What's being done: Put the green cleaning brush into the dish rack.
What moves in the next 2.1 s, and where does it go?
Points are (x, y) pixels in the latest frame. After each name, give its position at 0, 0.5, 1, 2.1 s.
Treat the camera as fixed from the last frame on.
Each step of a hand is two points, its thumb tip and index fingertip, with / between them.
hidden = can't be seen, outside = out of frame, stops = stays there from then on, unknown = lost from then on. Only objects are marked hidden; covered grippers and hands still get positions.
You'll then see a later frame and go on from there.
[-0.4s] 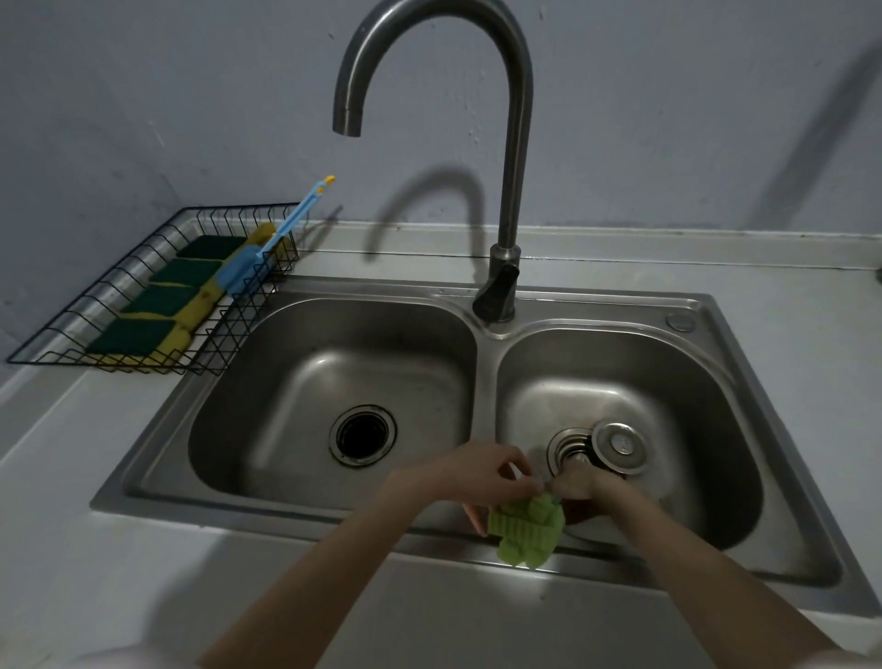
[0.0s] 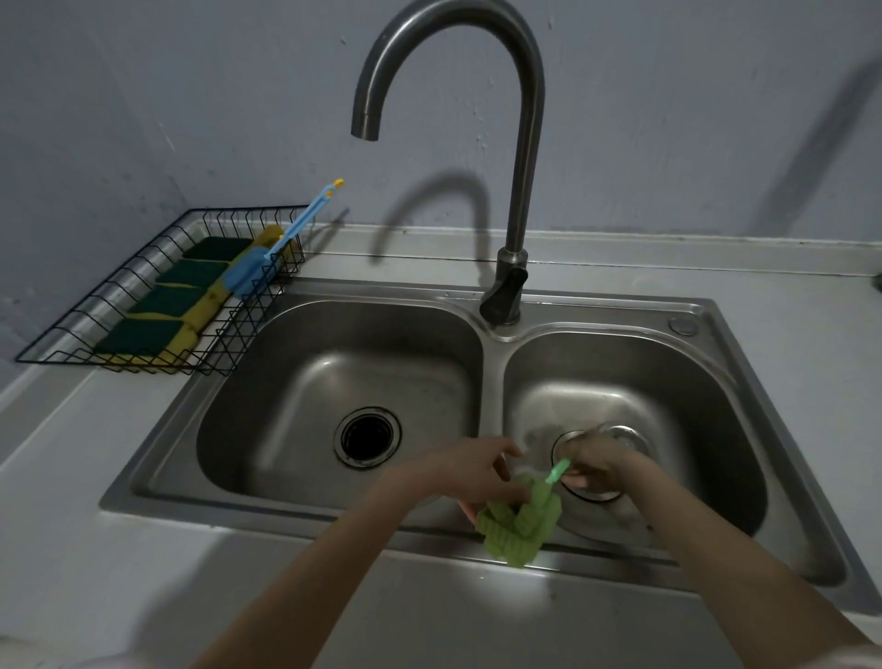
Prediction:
green sponge cleaning brush: (531, 513) (460, 440) (355, 402) (199, 269)
left hand: (530, 485)/(520, 452) (437, 445)/(440, 409) (327, 416)/(337, 382) (169, 269)/(184, 256)
right hand: (557, 457)/(559, 456) (516, 364)/(535, 343) (426, 329)/(458, 313) (255, 179)/(253, 177)

